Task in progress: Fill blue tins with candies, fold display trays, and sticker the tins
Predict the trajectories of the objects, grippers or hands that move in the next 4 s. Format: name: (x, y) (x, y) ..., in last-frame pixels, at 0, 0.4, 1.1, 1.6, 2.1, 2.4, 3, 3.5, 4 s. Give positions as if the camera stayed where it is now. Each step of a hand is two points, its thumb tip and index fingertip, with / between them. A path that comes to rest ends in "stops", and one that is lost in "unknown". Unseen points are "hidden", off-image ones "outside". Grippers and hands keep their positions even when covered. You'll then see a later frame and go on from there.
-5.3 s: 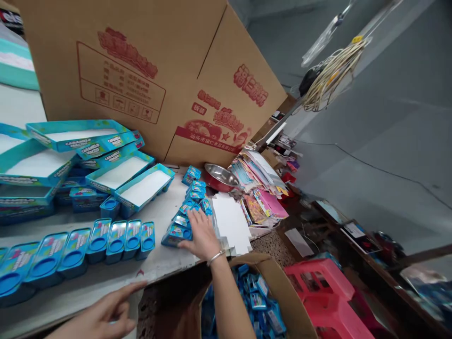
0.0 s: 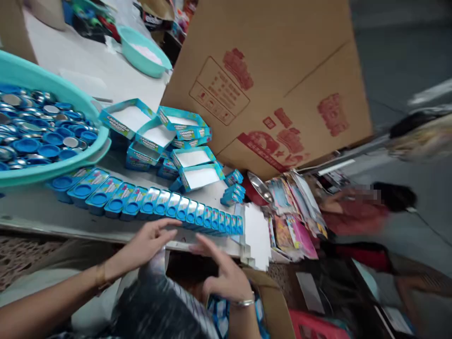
holographic sticker sheet: (166, 301) (127, 331) (118, 326) (107, 311) (105, 296) (101, 296) (82, 299) (101, 285) (106, 280)
silver sticker strip: hidden hidden hidden hidden hidden hidden (105, 212) (112, 212) (121, 203)
left hand: (180, 231)/(182, 225) (146, 254)/(160, 239) (109, 273)/(120, 243) (98, 253)/(112, 253) (86, 241)/(97, 225) (89, 240)/(106, 230) (94, 225)/(106, 238) (109, 221)/(114, 240) (116, 215)/(122, 225)
right hand: (206, 285)/(201, 234) (172, 292)/(173, 290) (157, 284)/(154, 283) (99, 263)/(98, 249) (87, 258)/(82, 257) (88, 260)/(80, 259) (114, 203)/(113, 208) (119, 193)/(119, 197) (126, 188)/(125, 185)

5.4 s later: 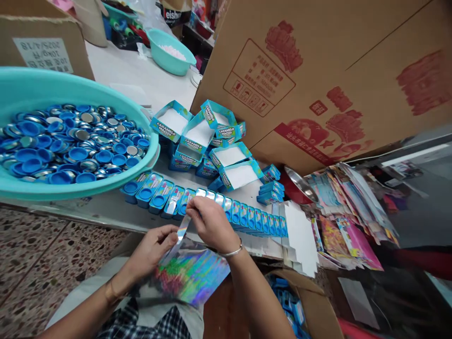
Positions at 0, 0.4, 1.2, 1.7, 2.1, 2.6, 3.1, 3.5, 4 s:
holographic sticker sheet: (185, 273) (190, 267) (169, 301) (160, 311) (151, 298) (149, 292) (156, 287) (143, 279) (153, 272)
silver sticker strip: (183, 229) (184, 212) (172, 201) stops
silver sticker strip: hidden hidden hidden hidden hidden hidden (152, 252) (151, 217) (153, 199)
left hand: (180, 232)/(183, 239) (185, 220)/(185, 231) (174, 241)/(174, 226) (165, 240)/(169, 233) (156, 235)/(162, 229) (154, 232)/(160, 226) (150, 230)/(159, 228) (154, 224)/(155, 239) (155, 207)/(156, 223)
right hand: (189, 210)/(188, 215) (188, 198)/(188, 199) (185, 244)/(181, 233) (170, 256)/(164, 253) (162, 246)/(157, 243) (163, 243)/(157, 244) (168, 238)/(162, 245) (159, 202)/(158, 204) (159, 188)/(152, 186)

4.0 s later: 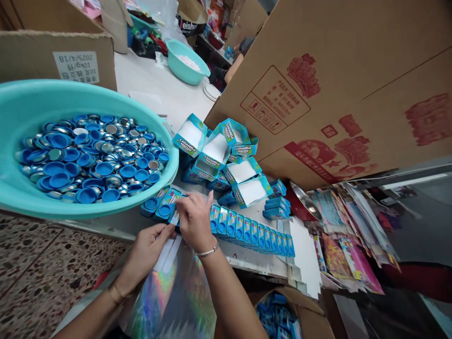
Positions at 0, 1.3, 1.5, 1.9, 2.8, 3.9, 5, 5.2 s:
holographic sticker sheet: (173, 297) (168, 335) (153, 330) (146, 312) (154, 291) (172, 334) (224, 289) (221, 288)
silver sticker strip: hidden hidden (179, 275) (159, 227) (165, 206) stops
left hand: (176, 225)/(173, 240) (174, 266)/(178, 257) (162, 259)/(168, 255) (157, 235)/(156, 245) (161, 238)/(160, 232) (175, 262)/(174, 249) (216, 235)/(212, 245) (211, 231)/(208, 242)
right hand: (180, 206)/(174, 203) (185, 279)/(177, 277) (189, 264)/(181, 268) (167, 212)/(163, 216) (186, 208)/(182, 197) (197, 276)/(192, 278) (219, 215)/(219, 216) (217, 213)/(217, 211)

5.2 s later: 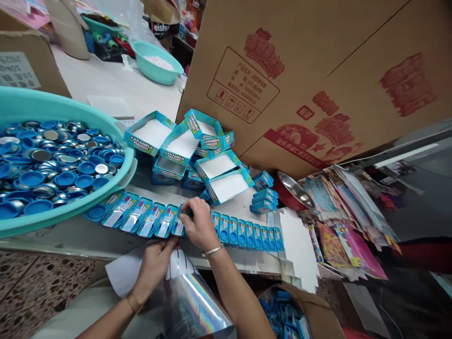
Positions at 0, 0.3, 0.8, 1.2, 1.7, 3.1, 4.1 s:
holographic sticker sheet: (189, 299) (160, 335) outside outside outside (57, 327) (85, 318)
left hand: (179, 235)/(179, 248) (174, 265)/(174, 260) (123, 300)/(138, 270) (108, 298)/(126, 268) (91, 286)/(110, 262) (87, 230)/(96, 243) (99, 233)/(105, 241)
right hand: (182, 214)/(182, 212) (194, 221)/(190, 209) (152, 301)/(147, 294) (143, 298)/(139, 298) (134, 286)/(128, 295) (104, 202)/(108, 171) (112, 196)/(131, 162)

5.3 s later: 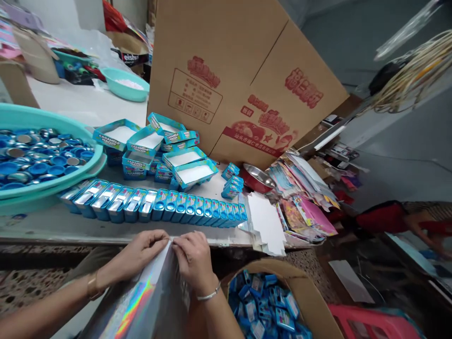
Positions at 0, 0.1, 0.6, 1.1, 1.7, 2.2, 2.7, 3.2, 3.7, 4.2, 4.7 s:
holographic sticker sheet: (147, 301) (149, 296) (144, 286) (145, 283) (157, 253) (161, 259) (155, 277) (150, 301) (148, 298) (138, 280) (159, 255)
silver sticker strip: hidden hidden hidden (165, 229) (159, 213) (160, 208) (158, 205) stops
silver sticker strip: hidden hidden hidden hidden hidden hidden hidden hidden hidden (170, 227) (168, 207)
left hand: (170, 239)/(167, 251) (170, 237)/(167, 250) (167, 231)/(165, 242) (161, 243)/(166, 227) (155, 217)/(154, 229) (152, 217)/(153, 224) (160, 222)/(163, 223) (169, 248)/(174, 243) (168, 243)/(174, 239) (165, 237)/(173, 229) (167, 215)/(160, 229)
right hand: (176, 248)/(171, 244) (176, 246)/(170, 243) (172, 238)/(170, 240) (172, 213)/(172, 215) (161, 195)/(162, 197) (162, 195)/(161, 191) (164, 192)/(161, 189) (174, 257)/(170, 250) (175, 256)/(168, 254) (178, 212)/(177, 217) (173, 196)/(172, 198)

